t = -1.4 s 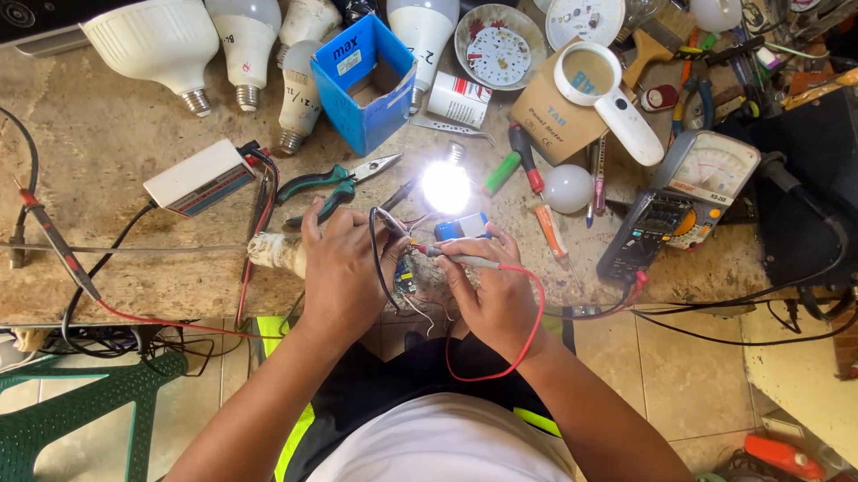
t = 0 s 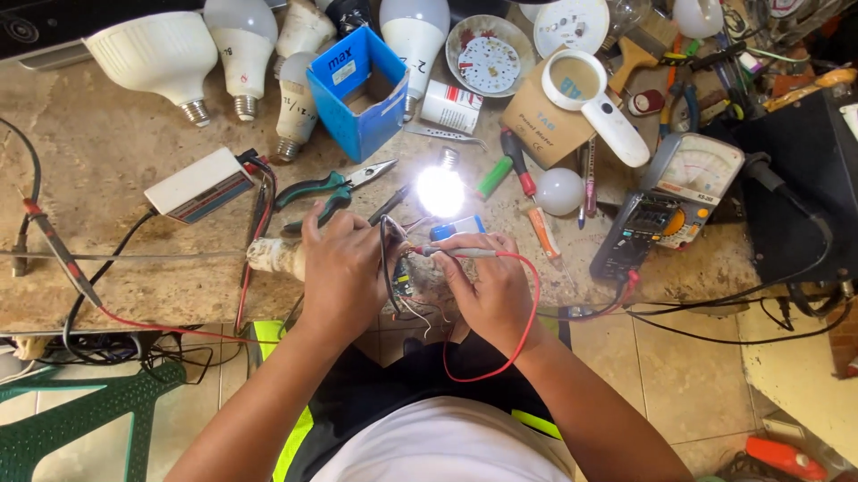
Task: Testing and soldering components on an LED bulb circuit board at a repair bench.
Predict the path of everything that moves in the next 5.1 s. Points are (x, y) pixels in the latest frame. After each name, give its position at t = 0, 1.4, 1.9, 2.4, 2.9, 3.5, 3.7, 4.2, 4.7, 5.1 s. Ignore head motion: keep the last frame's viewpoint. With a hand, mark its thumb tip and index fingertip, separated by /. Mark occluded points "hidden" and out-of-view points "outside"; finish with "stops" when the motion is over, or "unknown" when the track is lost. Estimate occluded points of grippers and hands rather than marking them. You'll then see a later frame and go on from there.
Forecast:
grey test probe with black lead: (393, 230) (396, 221) (396, 221) (398, 223) (399, 223) (403, 228) (407, 227) (412, 228) (418, 236) (416, 236)
grey test probe with red lead: (463, 252) (454, 267) (454, 267) (454, 266) (453, 263) (446, 258) (447, 254) (447, 252) stops
right hand: (437, 257)/(439, 251) (439, 269)/(436, 257) (439, 269)/(438, 259) (438, 268)/(435, 258) (439, 264)/(437, 258) (429, 259)/(431, 255) (426, 257)/(433, 253) (429, 253)/(433, 250) (432, 248)/(423, 230) (429, 250)/(427, 227)

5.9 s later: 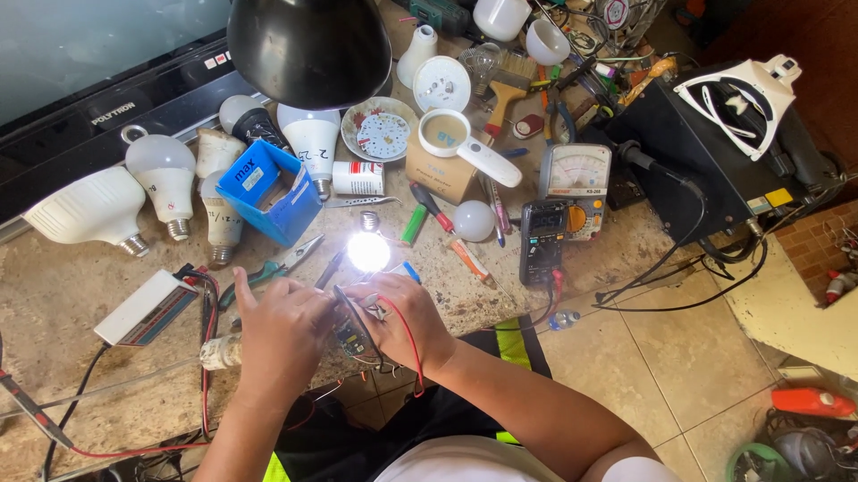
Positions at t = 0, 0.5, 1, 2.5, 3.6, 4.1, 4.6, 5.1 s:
small black and white circuit board: hidden (327, 314) (308, 328) (325, 318) (325, 318) (318, 320) (313, 331) (312, 331)
black power plug: hidden hidden hidden hidden (263, 451) (261, 457) outside outside
left hand: (347, 314)/(334, 312) (287, 369)/(250, 359) outside (227, 456)/(222, 459) (276, 430)/(269, 438) (272, 440)/(266, 439) outside outside
right hand: (352, 306)/(344, 293) (342, 309)/(343, 295) (337, 312)/(337, 310) (338, 310)/(343, 300) stops

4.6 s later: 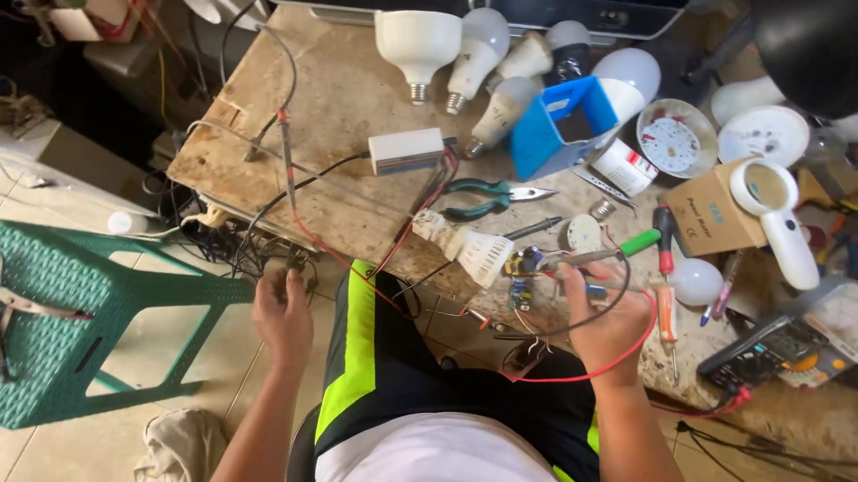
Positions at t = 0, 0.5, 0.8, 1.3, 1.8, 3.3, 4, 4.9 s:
small black and white circuit board: (524, 262) (528, 262) (532, 259) (542, 260) (549, 260) (547, 261) (555, 263) (556, 265)
left hand: (293, 274)/(289, 273) (288, 263)/(285, 262) (294, 258)/(291, 256) (309, 261)/(278, 255) (395, 331)/(387, 320) (395, 330)/(387, 319) (391, 322)/(389, 320) (456, 343)/(446, 334)
right hand: (560, 267)/(570, 267) (566, 265)/(574, 263) (568, 261)/(577, 261) (573, 266)/(569, 262) (578, 264)/(579, 268) (578, 265)/(574, 272) (581, 264)/(581, 262) (585, 265)/(582, 265)

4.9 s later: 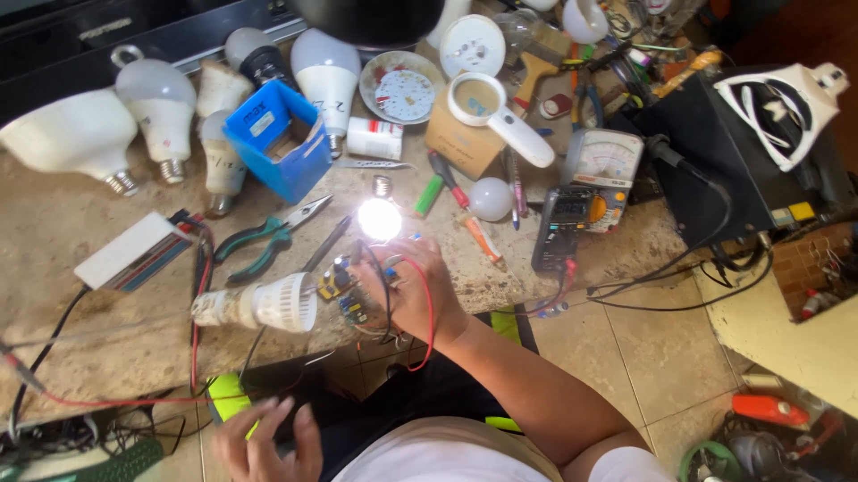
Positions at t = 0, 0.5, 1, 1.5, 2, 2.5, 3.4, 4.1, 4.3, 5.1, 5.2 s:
grey test probe with black lead: (363, 250) (354, 257) (339, 246) (344, 248) (340, 247) (335, 248) (231, 343) (288, 379) (300, 368) (301, 361) (302, 359)
grey test probe with red lead: (390, 261) (393, 266) (398, 280) (393, 277) (402, 272) (396, 298) (434, 297) (456, 286) (443, 284) (430, 288) (430, 287)
left hand: (302, 405)/(286, 405) (358, 261)/(358, 250) (342, 260)/(349, 249) (347, 259)/(351, 246) (346, 260)/(347, 248) (342, 255)/(345, 246) (190, 366)/(195, 343) (303, 368)/(305, 347) (308, 366)/(304, 357) (319, 348)/(316, 343) (320, 346)/(317, 341)
right hand: (358, 266)/(359, 265) (358, 273)/(366, 272) (359, 286)/(360, 278) (375, 285)/(365, 276) (376, 280)/(369, 275) (358, 300)/(358, 292) (413, 297)/(405, 286) (424, 296)/(422, 289) (409, 298)/(408, 293) (396, 302)/(396, 300) (397, 301)/(395, 299)

